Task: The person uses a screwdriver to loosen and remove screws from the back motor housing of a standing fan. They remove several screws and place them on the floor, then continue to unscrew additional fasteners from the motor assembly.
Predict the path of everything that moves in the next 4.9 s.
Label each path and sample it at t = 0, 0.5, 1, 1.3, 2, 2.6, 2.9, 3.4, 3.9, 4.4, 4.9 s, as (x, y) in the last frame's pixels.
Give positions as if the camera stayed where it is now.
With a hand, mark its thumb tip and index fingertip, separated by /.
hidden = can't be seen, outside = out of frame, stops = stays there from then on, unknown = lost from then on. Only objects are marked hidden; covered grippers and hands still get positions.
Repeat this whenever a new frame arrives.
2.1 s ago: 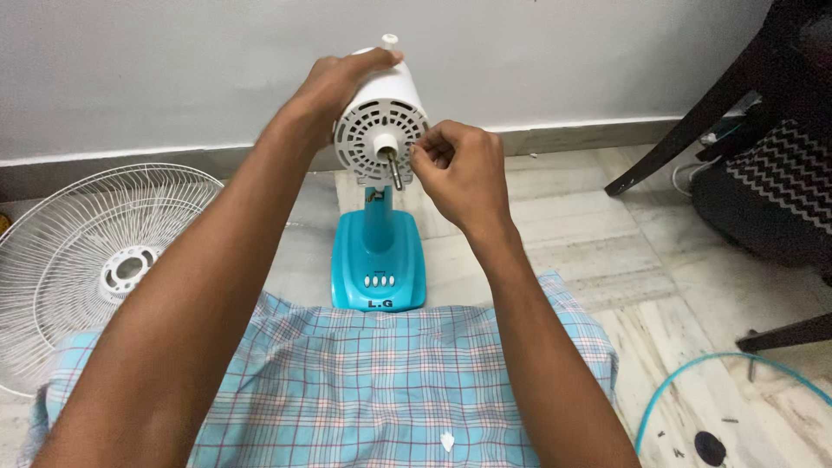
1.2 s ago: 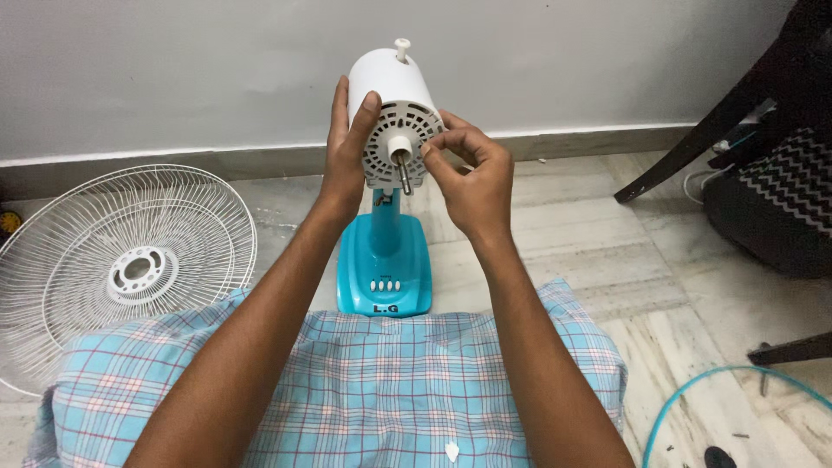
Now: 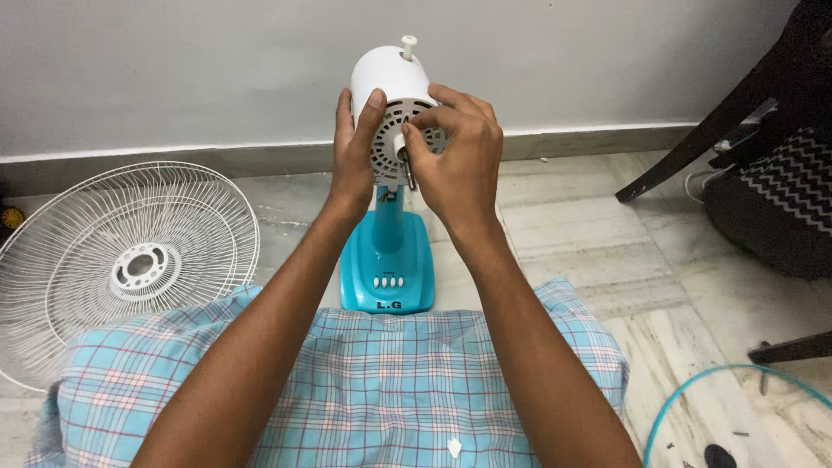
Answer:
left hand: (374, 104)/(346, 98) (372, 105)/(348, 98) (371, 103)/(350, 97) (371, 102)/(348, 100) (378, 105)/(349, 97) (373, 101)/(349, 95) (373, 100)/(349, 97) (372, 103)/(351, 96) (377, 121)/(322, 100) (522, 266)/(519, 258) (741, 391)/(724, 384)
right hand: (409, 129)/(412, 127) (408, 129)/(407, 124) (408, 122)/(434, 103) (408, 126)/(430, 95) (407, 122)/(425, 95) (408, 125)/(429, 96) (406, 120)/(423, 96) (419, 131)/(441, 99) (513, 204)/(520, 199) (642, 289)/(643, 285) (729, 405)/(728, 398)

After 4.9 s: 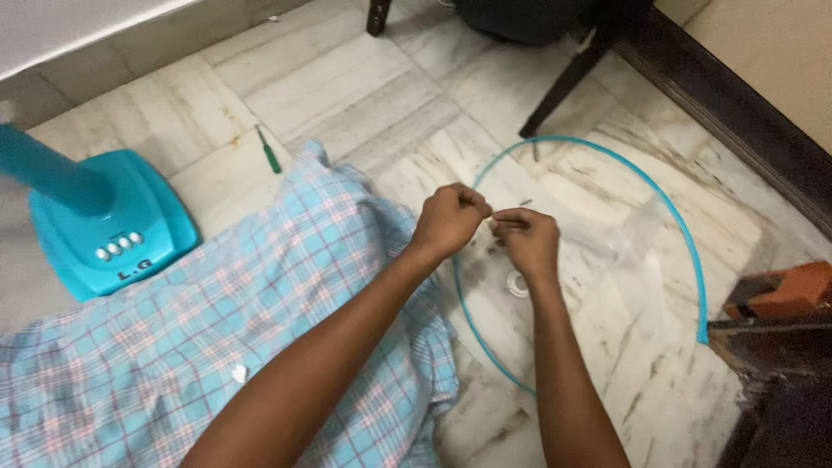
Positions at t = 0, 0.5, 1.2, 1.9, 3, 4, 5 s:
small metal screw: hidden hidden (443, 179) outside outside outside outside
left hand: (486, 209)/(479, 209) (468, 227)/(462, 231) (395, 192)/(400, 185) outside (15, 144)/outside (18, 142)/outside (15, 146)/outside
right hand: (496, 223)/(495, 217) (477, 245)/(474, 236) (442, 180)/(446, 176) outside outside outside outside

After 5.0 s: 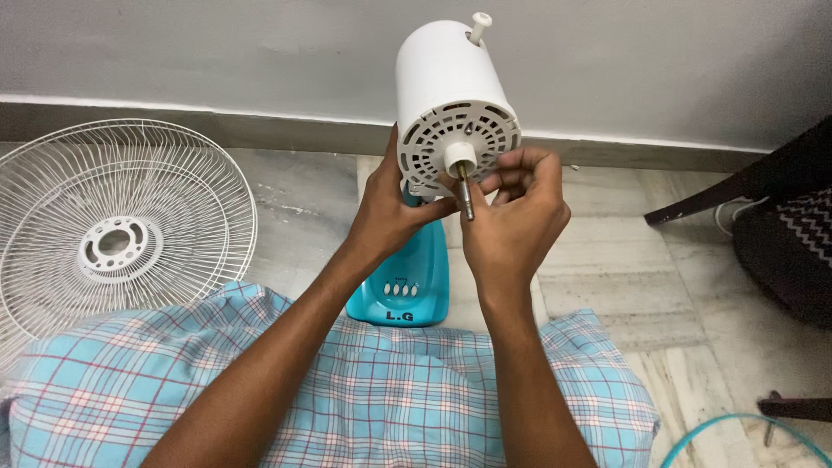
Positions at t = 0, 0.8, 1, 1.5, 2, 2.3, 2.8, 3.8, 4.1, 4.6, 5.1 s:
green-handled screwdriver: (527, 278) (527, 278) (527, 278) (529, 239) (496, 198) (496, 189) (495, 185) (517, 181) (506, 189) (514, 180) (518, 179)
left hand: (461, 207)/(420, 118) (465, 210)/(416, 116) (463, 207)/(425, 124) (465, 209)/(421, 120) (467, 206)/(431, 133) (467, 208)/(433, 135) (468, 206)/(430, 132) (468, 203)/(436, 140) stops
right hand: (451, 171)/(498, 164) (532, 199)/(547, 207) (528, 243)/(544, 257) (527, 235)/(534, 247) (495, 218)/(511, 237) (492, 207)/(508, 230) (490, 200)/(504, 225) (496, 189)/(521, 186) (490, 182)/(503, 204) (490, 177)/(516, 186) (499, 180)/(532, 174)

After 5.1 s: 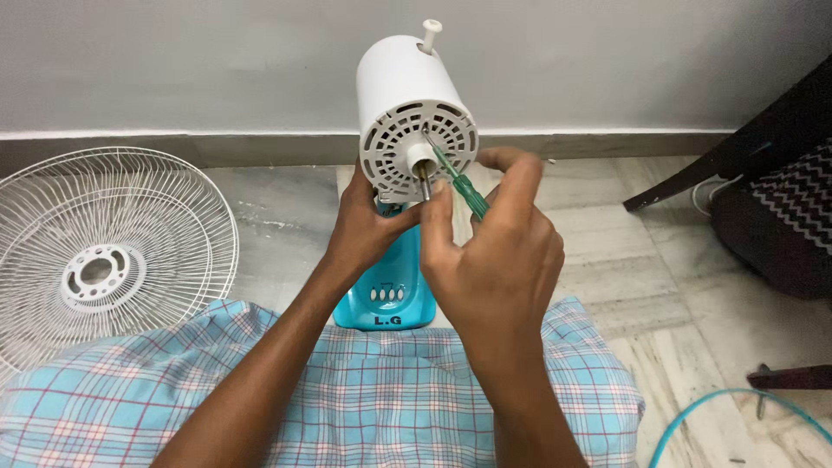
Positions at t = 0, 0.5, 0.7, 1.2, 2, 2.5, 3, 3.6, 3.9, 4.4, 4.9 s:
green-handled screwdriver: (460, 182) (451, 187) (446, 192) (450, 179) (446, 185) (452, 187) (452, 238) (444, 234) (442, 231) stops
left hand: (433, 207)/(397, 148) (432, 207)/(394, 145) (432, 205)/(394, 143) (435, 205)/(389, 133) (432, 202)/(390, 136) (434, 205)/(386, 132) (434, 211)/(381, 129) (436, 212)/(374, 126) stops
right hand: (448, 184)/(481, 175) (440, 194)/(452, 195) (436, 195)/(447, 191) (443, 175)/(463, 177) (428, 189)/(466, 191) (445, 178)/(459, 211) (446, 242)/(458, 245) (436, 235)/(446, 238) (437, 233)/(441, 244) (436, 237)/(441, 245) (433, 239)/(439, 245)

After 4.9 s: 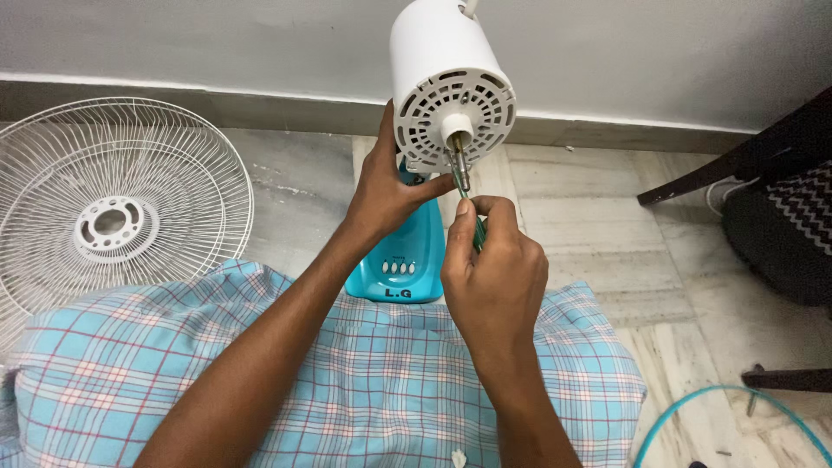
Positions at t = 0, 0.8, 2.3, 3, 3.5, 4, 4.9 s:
green-handled screwdriver: (468, 203) (469, 203) (469, 202) (460, 202) (460, 202) (478, 206) (464, 169)
left hand: (462, 182)/(406, 89) (462, 181)/(403, 91) (460, 180)/(402, 88) (459, 178)/(400, 87) (459, 177)/(402, 85) (461, 179)/(402, 83) (456, 173)/(389, 82)
right hand: (465, 209)/(469, 216) (465, 205)/(470, 212) (456, 201)/(485, 193) (445, 201)/(461, 214) (448, 202)/(465, 208) (454, 191)/(472, 188) (441, 148)/(452, 161)

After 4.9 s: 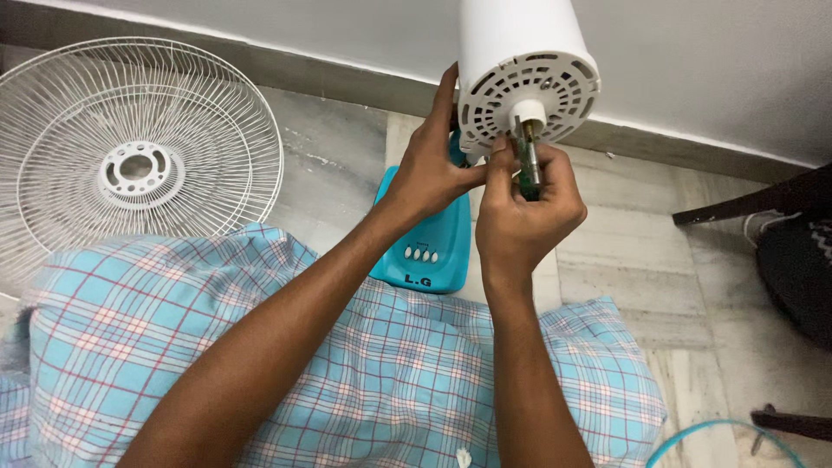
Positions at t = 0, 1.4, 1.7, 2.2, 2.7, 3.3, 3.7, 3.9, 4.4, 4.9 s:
green-handled screwdriver: (525, 165) (509, 161) (520, 152) (519, 161) (510, 205) (528, 208) (523, 163) (525, 161) (529, 185) (526, 221)
left hand: (507, 168)/(453, 64) (507, 168)/(457, 61) (505, 169)/(457, 61) (507, 168)/(457, 66) (515, 174)/(455, 66) (517, 171)/(455, 62) (510, 166)/(457, 63) (509, 165)/(457, 62) (507, 173)/(461, 62) (509, 188)/(476, 85)
right hand: (506, 140)/(513, 155) (509, 155)/(515, 150) (511, 141)/(522, 152) (506, 145)/(516, 156) (503, 200)/(513, 207) (497, 199)/(514, 198) (500, 146)/(518, 151) (502, 146)/(516, 155) (516, 169)/(532, 177) (519, 206)/(523, 210)

